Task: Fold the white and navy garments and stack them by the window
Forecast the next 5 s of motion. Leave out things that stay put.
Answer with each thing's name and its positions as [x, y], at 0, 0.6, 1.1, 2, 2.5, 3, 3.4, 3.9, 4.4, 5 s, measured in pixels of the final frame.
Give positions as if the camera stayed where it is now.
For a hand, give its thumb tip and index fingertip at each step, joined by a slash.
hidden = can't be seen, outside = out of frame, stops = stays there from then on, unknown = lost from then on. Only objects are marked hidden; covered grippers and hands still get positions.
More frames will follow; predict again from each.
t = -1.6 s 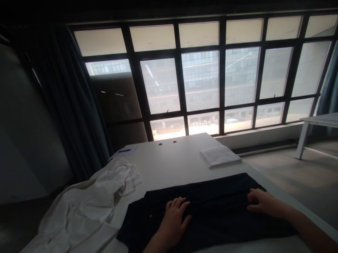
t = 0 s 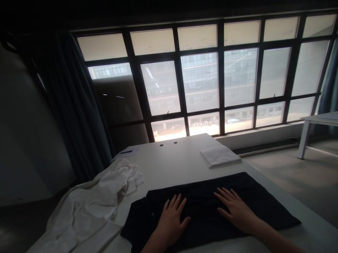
navy shirt: [208, 211] [208, 211] [208, 211] [207, 215] [209, 223] [220, 221] [217, 221] [215, 219] [213, 219] [216, 219]
left hand: [191, 218]/[187, 198] [161, 224]/[158, 204] [142, 213]/[136, 203] [137, 212]/[137, 210] [135, 203]/[136, 198] [185, 209]/[183, 210] [160, 193]/[162, 189] [161, 196]/[164, 192] [162, 197]/[165, 198] [165, 198]/[166, 202]
right hand: [219, 210]/[214, 194] [203, 202]/[199, 194] [188, 210]/[185, 197] [187, 223]/[184, 205] [185, 229]/[181, 211] [192, 203]/[187, 198] [192, 192]/[188, 199] [178, 199]/[179, 194] [177, 197]/[177, 194] [182, 196]/[183, 193]

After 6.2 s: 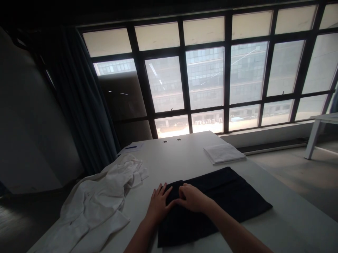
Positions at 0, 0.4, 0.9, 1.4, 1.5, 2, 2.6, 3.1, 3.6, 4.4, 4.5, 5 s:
navy shirt: [210, 201] [209, 199] [209, 198] [209, 198] [209, 198] [208, 199] [209, 200] [209, 201] [211, 212] stops
left hand: [175, 201]/[172, 188] [170, 198]/[170, 199] [165, 238]/[170, 230] [159, 241]/[173, 228] [159, 243]/[173, 228] [160, 249]/[176, 228] outside/[172, 243] outside/[175, 210] [164, 211]/[166, 210] [162, 206]/[165, 205] stops
right hand: [178, 202]/[181, 198] [179, 241]/[174, 221] [187, 225]/[180, 224] [187, 221]/[184, 220] [187, 224]/[183, 220] [194, 228]/[189, 224] [196, 247]/[195, 239] [184, 217]/[182, 206] [182, 220]/[184, 224] [180, 204]/[174, 202] [180, 208]/[174, 205] [180, 200]/[175, 200]

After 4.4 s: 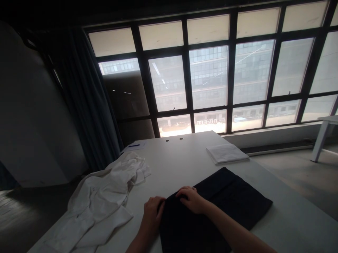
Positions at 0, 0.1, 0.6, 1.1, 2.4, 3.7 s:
navy shirt: [213, 211] [213, 211] [213, 211] [214, 211] [207, 204] [197, 198]
left hand: [165, 203]/[167, 202] [165, 202]/[167, 202] [165, 203]/[168, 202] [162, 201]/[164, 204] [180, 232]/[177, 200] [159, 200]/[162, 193]
right hand: [182, 202]/[176, 199] [182, 206]/[176, 203] [183, 197]/[177, 197] [184, 192]/[181, 192] [180, 197]/[180, 197] outside/[166, 237]

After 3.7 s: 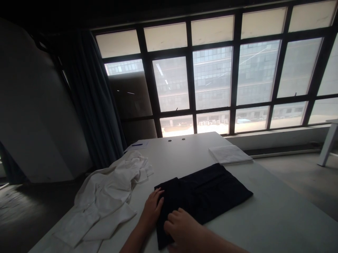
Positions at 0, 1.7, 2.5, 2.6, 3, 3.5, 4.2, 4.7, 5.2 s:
navy shirt: [200, 198] [185, 212] [186, 213] [186, 213] [186, 213] [186, 213] [187, 211] [195, 204] [200, 210]
left hand: [162, 198]/[165, 192] [170, 224]/[167, 211] [177, 224]/[178, 204] [177, 223]/[177, 204] [177, 224]/[177, 204] [177, 223]/[177, 204] [184, 224]/[180, 195] [201, 222]/[191, 188] [214, 206]/[214, 190]
right hand: outside/[169, 234] [218, 183]/[218, 177] unknown

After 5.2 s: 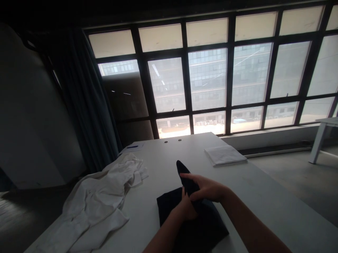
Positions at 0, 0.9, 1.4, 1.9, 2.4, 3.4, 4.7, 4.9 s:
navy shirt: [193, 214] [188, 215] [188, 220] [188, 221] [180, 213] [174, 196] [180, 195] [181, 196]
left hand: [208, 209]/[208, 193] [163, 194]/[162, 199] [162, 193]/[160, 201] [163, 195]/[166, 195] [182, 213]/[177, 192] [186, 234]/[186, 201] [178, 208]/[177, 191] [181, 211]/[178, 196]
right hand: [192, 201]/[180, 175] outside/[156, 223] [191, 185]/[189, 183] [191, 188]/[187, 185] [196, 181]/[193, 177] [198, 180]/[200, 182] [184, 193]/[186, 182] [187, 194]/[186, 185]

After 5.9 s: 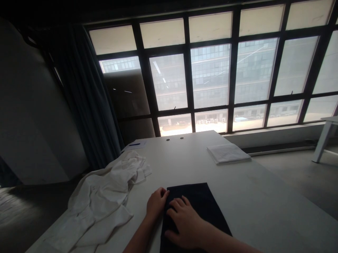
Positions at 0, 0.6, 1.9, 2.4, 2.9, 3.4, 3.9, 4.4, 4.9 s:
navy shirt: [193, 218] [193, 217] [188, 200] [179, 192] [178, 189] [182, 188] [186, 196] [187, 208] [187, 209]
left hand: [167, 191]/[166, 195] [174, 195]/[177, 188] [200, 233]/[194, 197] [171, 222]/[176, 191] [157, 207]/[167, 195] [166, 204]/[170, 204] [162, 184]/[160, 175] [189, 222]/[186, 196] [182, 215]/[183, 196]

